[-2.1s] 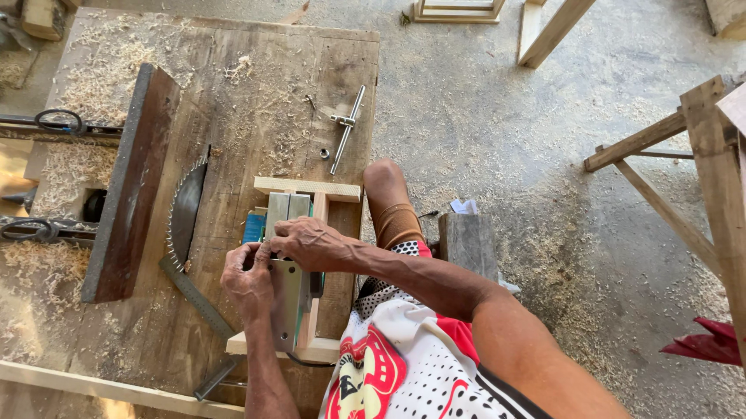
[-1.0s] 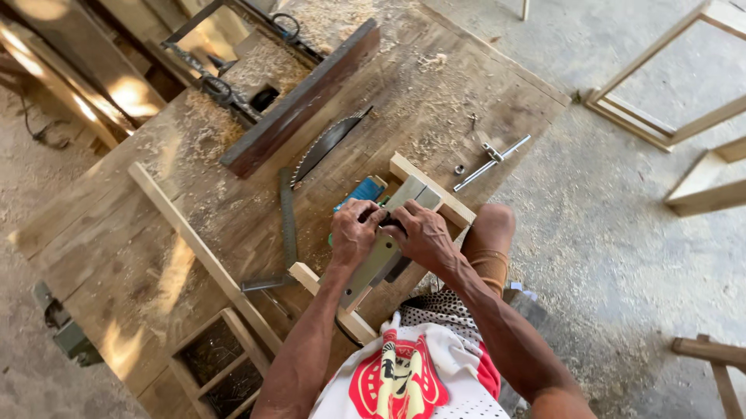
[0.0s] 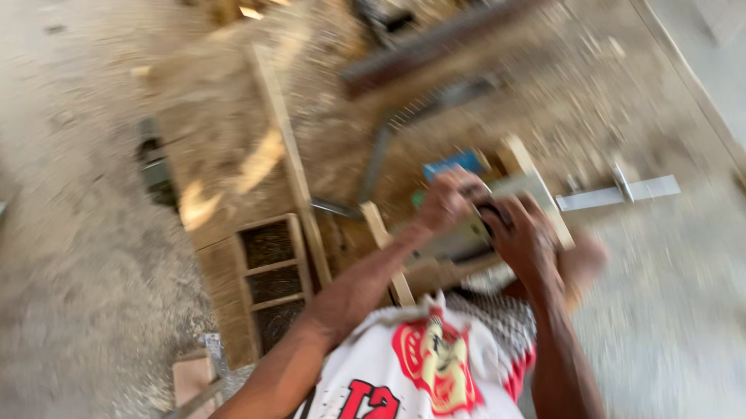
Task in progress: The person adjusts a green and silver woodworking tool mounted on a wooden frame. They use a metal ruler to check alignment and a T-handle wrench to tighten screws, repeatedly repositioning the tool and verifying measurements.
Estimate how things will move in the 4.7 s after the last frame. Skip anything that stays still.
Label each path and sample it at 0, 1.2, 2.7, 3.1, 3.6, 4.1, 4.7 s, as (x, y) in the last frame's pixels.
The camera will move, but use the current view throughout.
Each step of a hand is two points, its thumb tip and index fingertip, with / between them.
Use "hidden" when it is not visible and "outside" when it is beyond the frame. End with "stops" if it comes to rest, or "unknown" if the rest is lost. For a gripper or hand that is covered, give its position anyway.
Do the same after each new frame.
left hand: (484, 193)/(481, 189) (491, 209)/(484, 202) (492, 204)/(486, 197) (491, 209)/(484, 202) (495, 200)/(489, 194) (495, 204)/(488, 199) (496, 198)/(489, 192)
right hand: (486, 214)/(492, 207) (495, 219)/(508, 220) (494, 212)/(508, 213) (490, 221)/(504, 224) (498, 219)/(498, 214) (494, 220)/(506, 220) (494, 212)/(506, 213)

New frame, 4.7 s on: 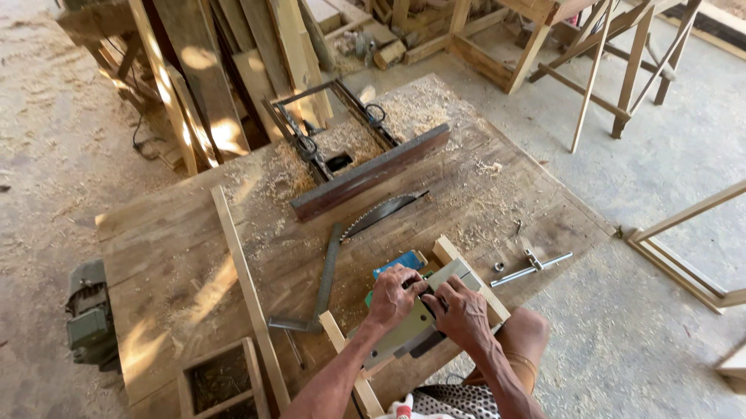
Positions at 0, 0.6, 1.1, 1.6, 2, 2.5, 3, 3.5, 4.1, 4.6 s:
green and silver electric planer: (416, 312) (423, 308) (428, 305) (426, 300) (435, 296) (433, 298) (434, 302) (446, 300) (443, 294) (432, 297)
left hand: (425, 284)/(419, 281) (431, 282)/(425, 281) (433, 278)/(427, 277) (425, 289)/(422, 283) (431, 299)/(433, 290) (432, 289)/(431, 285) (424, 294)/(425, 290) (448, 301)/(446, 296) (442, 295)/(441, 290) (429, 296)/(427, 293)
right hand: (426, 297)/(437, 296) (434, 295)/(442, 296) (435, 293)/(445, 293) (420, 310)/(428, 294) (454, 318)/(458, 307) (489, 322)/(492, 319) (487, 316)/(488, 314) (483, 309)/(482, 313) (483, 311)/(481, 310) (471, 332)/(464, 318)

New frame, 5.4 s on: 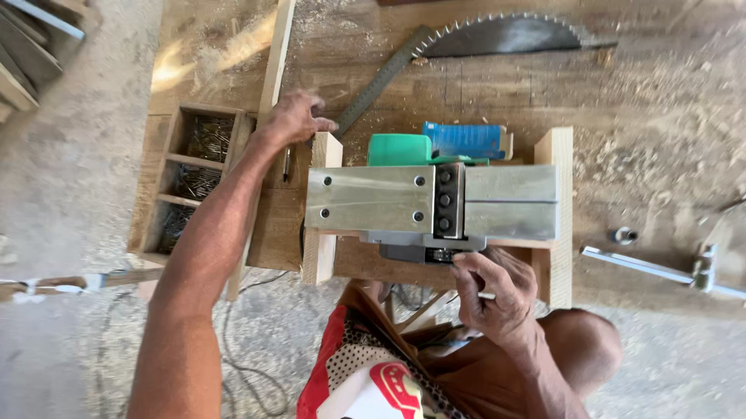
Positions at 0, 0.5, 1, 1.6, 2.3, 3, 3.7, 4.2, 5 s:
metal try square: (367, 97) (359, 108) (273, 113) (399, 137) (413, 150) (398, 148) (409, 149) (408, 152) (379, 152)
green and silver electric planer: (429, 203) (434, 198) (430, 201) (433, 190) (435, 188) (419, 180) (416, 176) (422, 181) (422, 181)
left hand: (335, 132)/(326, 111) (321, 119)/(332, 114) (285, 127)/(274, 113) (372, 135)/(392, 118) (367, 158)/(394, 133) (334, 159)/(379, 131) (333, 161)/(379, 135) (354, 159)/(389, 140) (311, 175)/(298, 174)
right hand: (458, 265)/(464, 254) (465, 267)/(473, 258) (462, 279)/(465, 267) (465, 268)/(457, 259) (465, 269)/(456, 258) (470, 270)/(453, 250) (469, 272)/(455, 246) (494, 265)/(480, 254) (503, 149)/(498, 148)

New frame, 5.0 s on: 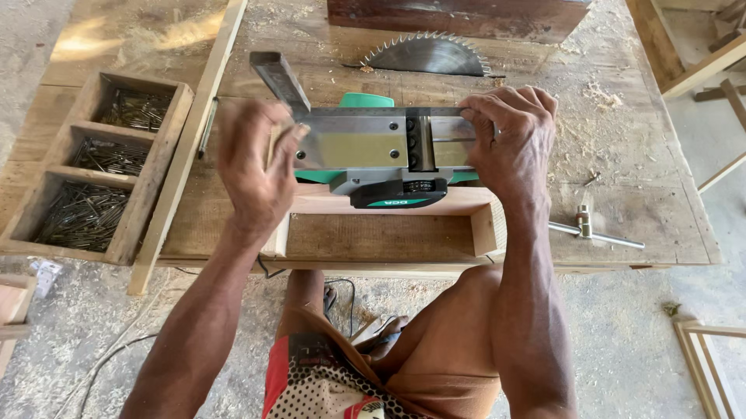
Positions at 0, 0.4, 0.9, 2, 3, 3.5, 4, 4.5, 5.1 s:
metal try square: (361, 112) (367, 111) (373, 109) (374, 113) (376, 112) (380, 116) stops
left hand: (299, 119)/(290, 113) (323, 104)/(309, 66) (327, 105)/(314, 67) (326, 109)/(314, 75) (332, 109)/(319, 72) (333, 110)/(321, 80) (334, 110)/(322, 81) (336, 112)/(323, 82) (336, 114)/(323, 87)
right hand: (470, 109)/(466, 108) (473, 108)/(468, 106) (418, 211)/(431, 187) (419, 201)/(416, 184) (482, 102)/(474, 104) (481, 108)/(476, 108) (481, 109)/(474, 106) (484, 110)/(474, 106) (482, 115)/(472, 111)

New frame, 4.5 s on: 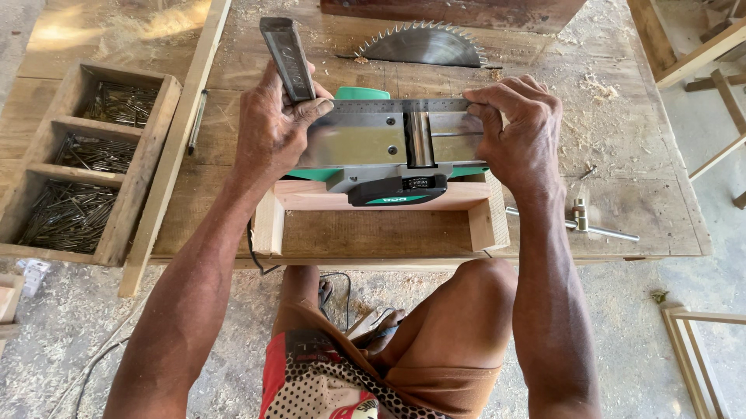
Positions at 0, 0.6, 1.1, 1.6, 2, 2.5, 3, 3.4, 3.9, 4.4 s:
metal try square: (373, 106) (370, 109) (370, 112) (372, 157) (373, 155) (374, 154) (371, 144) stops
left hand: (327, 101)/(313, 70) (327, 103)/(313, 75) (315, 103)/(306, 74) (325, 154)/(309, 124) (329, 150)/(306, 115) (330, 150)/(308, 116) (324, 139)/(312, 120) (330, 140)/(310, 113) (327, 136)/(307, 103) (331, 139)/(310, 110)
right hand: (478, 98)/(469, 94) (476, 103)/(466, 99) (482, 102)/(471, 97) (478, 148)/(471, 141) (472, 150)/(472, 139) (479, 143)/(470, 137) (481, 138)/(471, 133) stops

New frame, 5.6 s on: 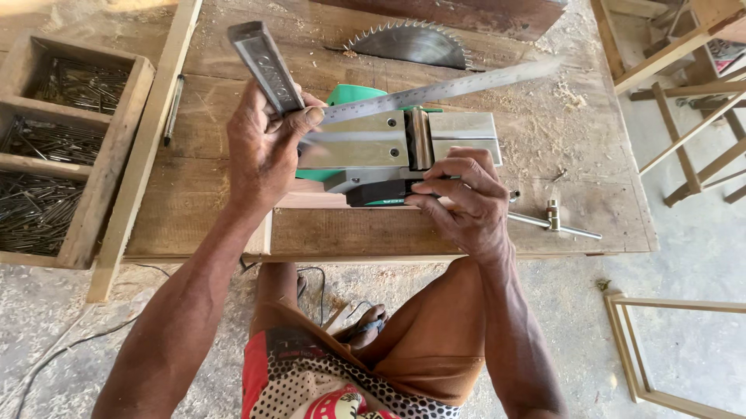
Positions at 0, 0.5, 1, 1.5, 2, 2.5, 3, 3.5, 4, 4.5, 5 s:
metal try square: (373, 106) (359, 107) (350, 96) (360, 99) (366, 123) (377, 125) (381, 126) (376, 130) (369, 134) (377, 130) (378, 134)
left hand: (315, 112)/(299, 85) (305, 107)/(292, 87) (302, 98)/(285, 83) (311, 100)/(292, 91) (319, 117)/(308, 94) (325, 118)/(308, 91) (330, 119)/(314, 94) (326, 119)/(313, 98) (319, 122)/(306, 100) (328, 120)/(312, 96) (331, 124)/(318, 100)
right hand: (406, 201)/(419, 187) (400, 201)/(423, 190) (409, 128)/(417, 128) (416, 124)/(417, 131) (428, 176)/(432, 168) (417, 202)/(427, 184) (417, 205)/(420, 186) (420, 206)/(412, 192) (453, 163)/(448, 156) (488, 133)/(481, 130) (491, 138)/(480, 131)

